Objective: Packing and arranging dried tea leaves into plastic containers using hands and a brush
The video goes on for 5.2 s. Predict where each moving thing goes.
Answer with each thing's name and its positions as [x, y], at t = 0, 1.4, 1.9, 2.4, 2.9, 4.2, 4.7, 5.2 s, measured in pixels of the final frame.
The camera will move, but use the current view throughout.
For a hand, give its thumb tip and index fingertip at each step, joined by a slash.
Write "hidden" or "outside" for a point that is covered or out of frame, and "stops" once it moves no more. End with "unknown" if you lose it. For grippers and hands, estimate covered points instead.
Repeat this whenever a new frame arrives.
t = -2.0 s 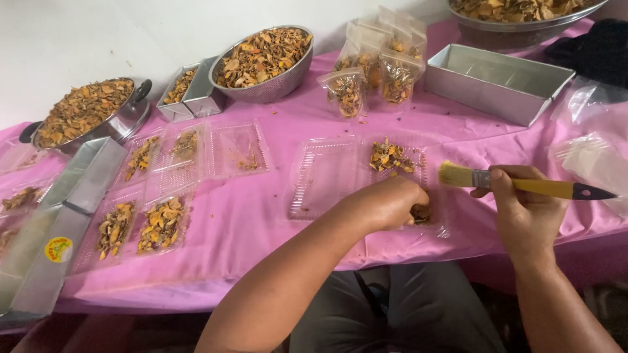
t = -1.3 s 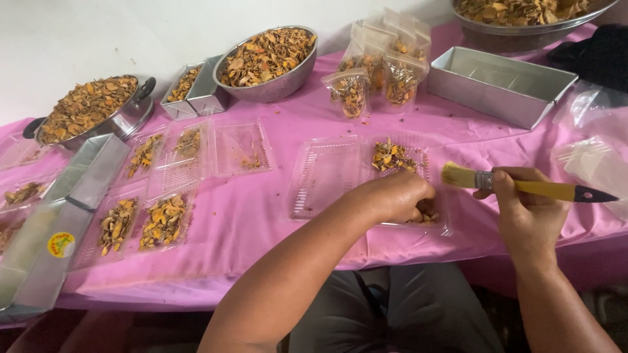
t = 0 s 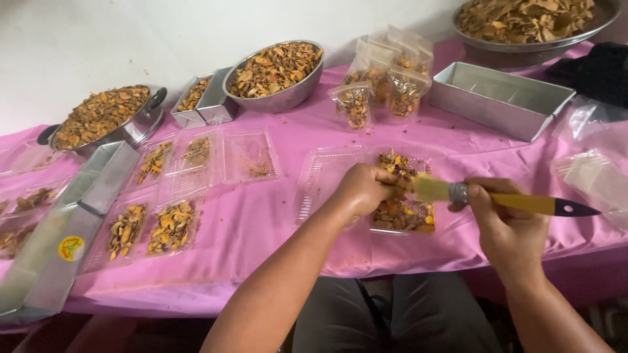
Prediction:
yellow-handled paintbrush: [500, 199] [515, 175] [492, 182] [523, 188] [445, 171] [463, 165] [454, 162] [454, 162]
pinch of dried tea leaves: [402, 184] [404, 192] [397, 172] hidden hidden hidden hidden hidden
left hand: [403, 192]/[403, 184] [405, 198]/[406, 187] [397, 174]/[401, 169] [385, 164]/[393, 167] [403, 250]/[420, 232] [422, 243]/[437, 229] [424, 245]/[438, 227] [427, 242]/[431, 220]
right hand: [471, 189]/[465, 183] [488, 162]/[482, 162] [463, 176]/[461, 172] [495, 177]/[491, 173] [424, 176]/[419, 175] [478, 163]/[452, 147] unknown

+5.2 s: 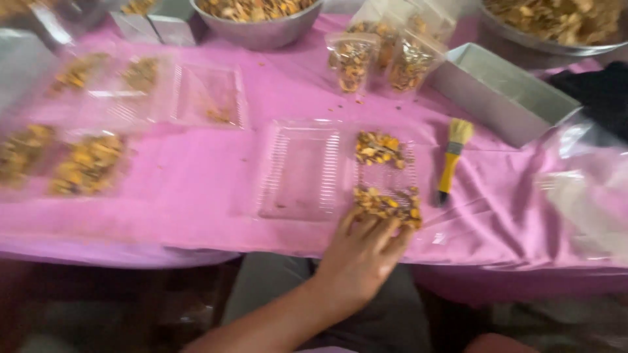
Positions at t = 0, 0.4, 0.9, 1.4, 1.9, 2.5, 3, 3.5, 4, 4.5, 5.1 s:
yellow-handled paintbrush: [451, 162] [451, 162] [451, 162] [451, 162] [445, 173] [478, 170] [476, 188] [460, 214] [518, 199] [518, 205] [522, 214]
pinch of dried tea leaves: hidden hidden hidden hidden hidden [371, 186] [381, 164] [371, 156] [365, 120] hidden hidden
left hand: [397, 250]/[407, 226] [394, 246]/[410, 224] [395, 250]/[413, 236] [374, 245]/[402, 227] [351, 211]/[360, 216] [369, 190]/[385, 183] [383, 174]/[386, 155] [369, 158]/[368, 143] [369, 123]/[376, 110] [354, 148]/[366, 159] [369, 208]/[367, 214]
right hand: [328, 75]/[317, 50] [349, 159]/[342, 143] unknown

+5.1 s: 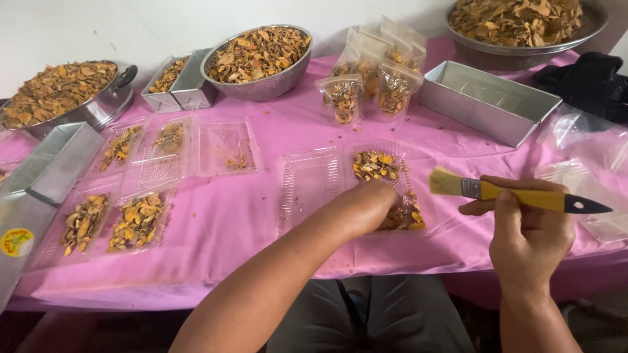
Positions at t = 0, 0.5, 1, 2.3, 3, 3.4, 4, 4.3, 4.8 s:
yellow-handled paintbrush: [515, 195] [505, 199] [504, 200] [470, 188] [453, 185] [453, 186] [453, 187] [464, 191] [476, 241]
left hand: [383, 214]/[382, 218] [371, 216]/[374, 219] [373, 217]/[381, 220] [381, 162]/[382, 157] [385, 224]/[393, 226] [389, 226]/[407, 230] [387, 235]/[407, 236] [386, 227]/[397, 231] [392, 206]/[390, 187]
right hand: [507, 190]/[507, 187] [497, 196]/[503, 195] [495, 196]/[498, 195] [470, 186]/[468, 185] [458, 188]/[453, 179] [455, 188]/[453, 180] [455, 189]/[455, 182] [465, 191]/[466, 185] [472, 236]/[473, 231]

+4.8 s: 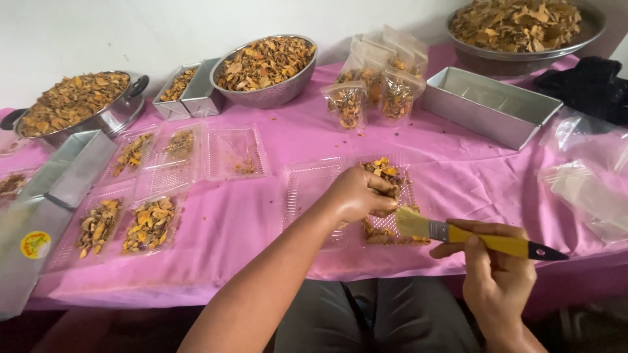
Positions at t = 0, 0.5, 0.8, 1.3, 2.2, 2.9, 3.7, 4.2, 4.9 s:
yellow-handled paintbrush: [478, 238] [485, 220] [469, 222] [476, 206] [487, 207] [480, 209] [474, 209] [471, 210] [482, 207]
left hand: [396, 207]/[393, 188] [393, 208]/[389, 192] [391, 203]/[391, 192] [391, 194]/[390, 186] [369, 173]/[393, 159] [412, 222]/[417, 221] [407, 237]/[420, 247] [384, 235]/[406, 238] [369, 240]/[382, 240]
right hand: [473, 233]/[474, 229] [477, 220]/[481, 216] [466, 217]/[463, 214] [471, 206]/[476, 201] [483, 202]/[480, 200] [475, 207]/[478, 198] [469, 208]/[473, 198] [468, 209]/[472, 200] [477, 206]/[478, 199]

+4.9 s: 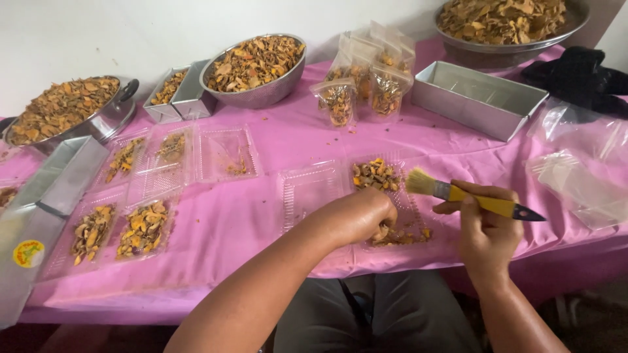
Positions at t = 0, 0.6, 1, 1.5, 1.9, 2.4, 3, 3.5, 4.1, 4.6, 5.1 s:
yellow-handled paintbrush: [472, 197] [479, 226] [484, 217] [473, 206] [486, 212] [490, 213] [462, 214] [449, 214] [444, 211] [442, 211] [438, 213]
pinch of dried tea leaves: [381, 232] [386, 203] [384, 205] [382, 198] [378, 163] hidden hidden hidden hidden hidden hidden
left hand: [363, 233]/[375, 233] [390, 215]/[389, 202] [389, 216]/[389, 206] [384, 209]/[384, 200] [381, 173]/[379, 166] [363, 165]/[370, 165] [398, 230]/[407, 230] [409, 236]/[410, 240] [390, 233]/[399, 238] [379, 225]/[385, 237] [369, 227]/[374, 232]
right hand: [467, 196]/[468, 189] [471, 222]/[468, 214] [474, 212]/[474, 212] [468, 203]/[469, 196] [479, 209]/[478, 207] [488, 207]/[485, 208] [457, 214]/[460, 206] [446, 215]/[454, 211] [440, 212]/[447, 208] [437, 212]/[445, 209] [433, 212]/[440, 210]

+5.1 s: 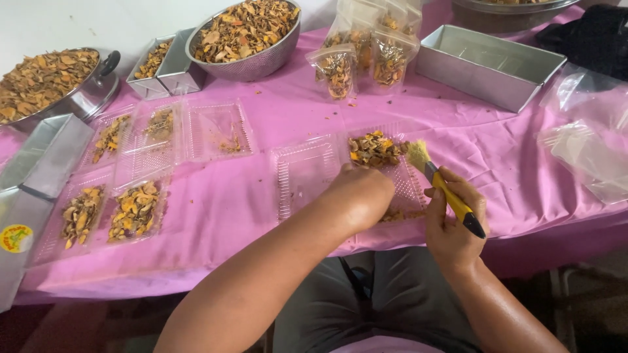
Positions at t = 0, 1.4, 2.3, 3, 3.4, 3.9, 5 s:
yellow-handled paintbrush: [446, 189] [438, 190] [441, 191] [489, 195] [498, 197] [496, 205] [483, 190]
pinch of dried tea leaves: hidden hidden hidden hidden [389, 210] [387, 185] [385, 182]
left hand: [370, 205]/[376, 210] [383, 205]/[396, 212] [366, 216]/[391, 220] [369, 211]/[400, 220] [371, 210]/[379, 221] [392, 189]/[393, 178] [390, 191]/[388, 179]
right hand: [441, 188]/[449, 186] [433, 189]/[440, 187] [436, 189]/[441, 188] [484, 197]/[495, 189] [493, 195]/[499, 189] [488, 204]/[489, 192] [478, 186]/[477, 183]

